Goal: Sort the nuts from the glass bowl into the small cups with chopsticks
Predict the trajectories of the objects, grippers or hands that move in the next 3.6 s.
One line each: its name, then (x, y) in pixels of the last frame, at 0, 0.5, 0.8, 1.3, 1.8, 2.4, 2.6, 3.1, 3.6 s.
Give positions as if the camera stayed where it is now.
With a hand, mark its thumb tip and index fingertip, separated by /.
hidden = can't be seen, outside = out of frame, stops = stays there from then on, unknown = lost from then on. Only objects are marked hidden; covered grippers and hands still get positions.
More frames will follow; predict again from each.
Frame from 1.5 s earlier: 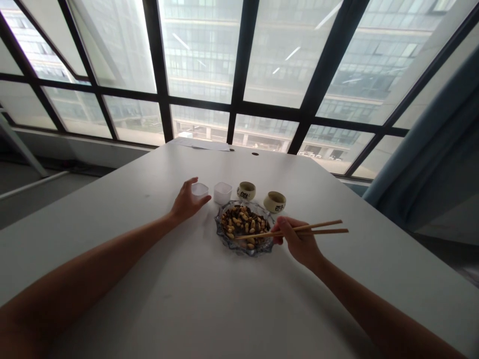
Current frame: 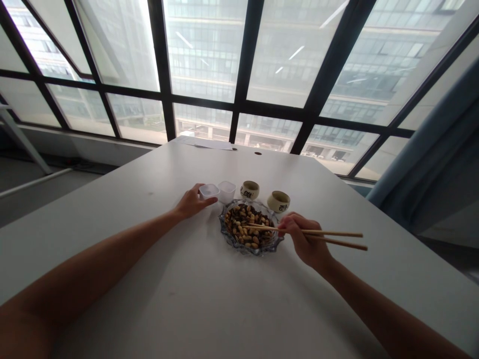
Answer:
pair of wooden chopsticks: (303, 233) (293, 231) (281, 230) (292, 221) (300, 231) (296, 237) (306, 233) (310, 233) (310, 230)
small translucent plastic cup: (208, 192) (209, 192) (208, 192) (208, 193) (207, 193) (210, 205) stops
left hand: (217, 199)/(207, 188) (217, 199)/(207, 188) (217, 198)/(207, 187) (217, 199)/(208, 188) (217, 202)/(204, 189) (218, 215)/(204, 198) stops
right hand: (283, 218)/(278, 232) (276, 218)/(270, 227) (265, 221)/(263, 225) (278, 209)/(272, 216) (285, 217)/(278, 222) (288, 227)/(281, 231) (297, 221)/(284, 226) (303, 222)/(290, 227) (301, 219)/(290, 225)

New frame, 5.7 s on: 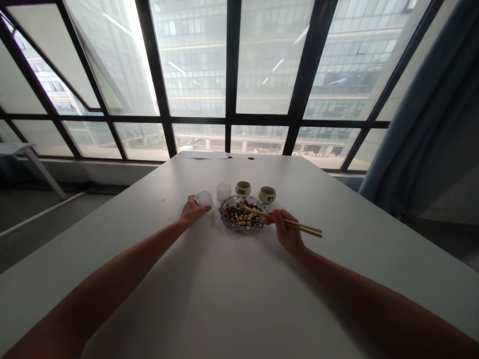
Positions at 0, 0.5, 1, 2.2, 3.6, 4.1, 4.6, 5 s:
left hand: (210, 207)/(199, 198) (208, 193)/(199, 183) (218, 208)/(227, 197) (210, 196)/(205, 189) (225, 190)/(218, 181) (228, 192)/(229, 175) (231, 188)/(223, 177) (250, 194)/(242, 182)
right hand: (274, 210)/(268, 217) (282, 205)/(276, 211) (279, 208)/(272, 215) (280, 206)/(273, 213) (275, 210)/(270, 217) (271, 219)/(266, 221) (277, 211)/(271, 215) (282, 207)/(275, 212)

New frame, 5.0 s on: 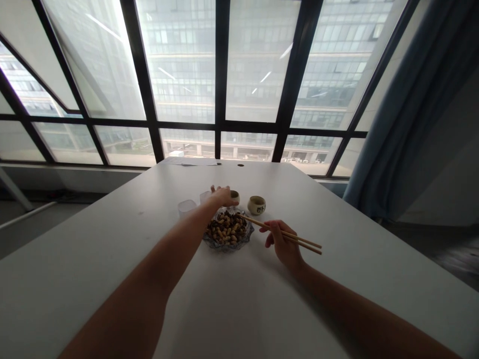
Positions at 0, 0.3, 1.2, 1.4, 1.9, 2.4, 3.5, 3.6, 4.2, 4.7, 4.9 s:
pair of wooden chopsticks: (281, 233) (281, 232) (266, 200) (274, 196) (267, 213) (263, 218) (262, 227) (262, 227) (260, 229) (268, 217) (270, 214)
left hand: (238, 204)/(231, 191) (235, 204)/(232, 190) (239, 205)/(237, 189) (240, 206)/(235, 190) (240, 201)/(233, 189) (185, 199)/(183, 193) (195, 206)/(190, 201) (196, 208)/(191, 201) (200, 214)/(192, 205) (197, 216)/(192, 199) (196, 216)/(194, 200)
right hand: (272, 220)/(264, 226) (273, 220)/(265, 224) (256, 192)/(255, 200) (266, 185)/(261, 194) (256, 198)/(258, 220) (254, 210)/(251, 220) (247, 220)/(251, 228) (246, 221)/(252, 230) (242, 224)/(247, 234) (254, 208)/(255, 218) (259, 204)/(259, 214)

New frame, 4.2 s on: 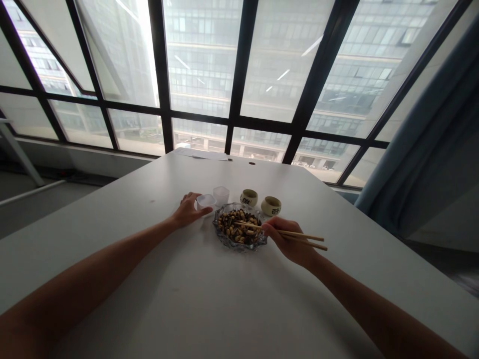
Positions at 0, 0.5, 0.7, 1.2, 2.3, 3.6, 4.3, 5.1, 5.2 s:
pair of wooden chopsticks: (281, 232) (291, 220) (292, 218) (294, 227) (280, 235) (296, 223) (289, 228) (295, 222) (296, 223)
small translucent plastic cup: (221, 195) (221, 195) (221, 195) (221, 195) (221, 195) (221, 195) (229, 189) (222, 195) (222, 195)
left hand: (212, 209)/(204, 198) (209, 210)/(205, 193) (208, 210)/(207, 194) (210, 211)/(208, 194) (211, 212)/(209, 195) (209, 199)/(197, 180) (225, 197)/(231, 177) (238, 194)/(231, 175) (247, 196)/(242, 177)
right hand: (262, 225)/(265, 235) (277, 210)/(274, 220) (282, 206)/(278, 216) (275, 216)/(276, 226) (264, 229)/(265, 234) (277, 213)/(277, 224) (269, 220)/(272, 232) (276, 213)/(278, 226) (276, 214)/(279, 228)

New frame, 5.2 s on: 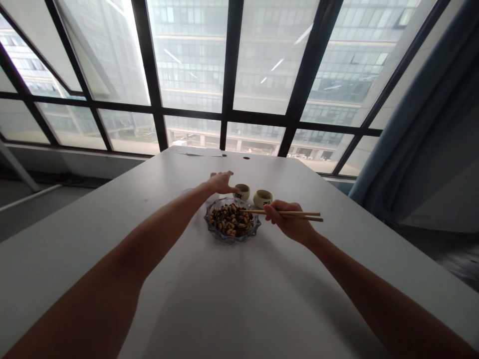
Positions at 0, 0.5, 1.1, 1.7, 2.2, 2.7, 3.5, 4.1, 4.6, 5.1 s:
pair of wooden chopsticks: (282, 213) (287, 212) (270, 203) (298, 196) (271, 209) (270, 209) (275, 207) (270, 216) (277, 207) (275, 211)
left hand: (239, 191)/(234, 172) (243, 200)/(242, 185) (241, 196)/(247, 180) (246, 198)/(234, 189) (218, 186)/(214, 177) (199, 198)/(188, 186) (203, 202)/(193, 191) stops
right hand: (263, 206)/(267, 219) (270, 204)/(272, 215) (257, 200)/(259, 204) (284, 182)/(278, 200) (255, 200)/(259, 216) (256, 200)/(257, 213) (262, 196)/(261, 207) (252, 209)/(261, 222) (262, 197)/(263, 208) (259, 200)/(263, 215)

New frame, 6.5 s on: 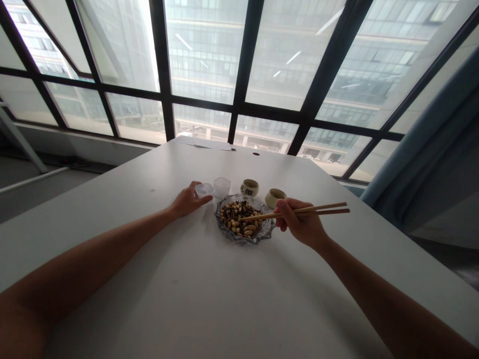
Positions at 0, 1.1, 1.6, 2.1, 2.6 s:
pair of wooden chopsticks: (294, 212) (283, 212) (285, 212) (288, 213) (269, 207)
right hand: (277, 201)/(276, 217) (284, 196)/(281, 210) (288, 198)/(283, 211) (292, 201)/(283, 211) (254, 197)/(251, 205)

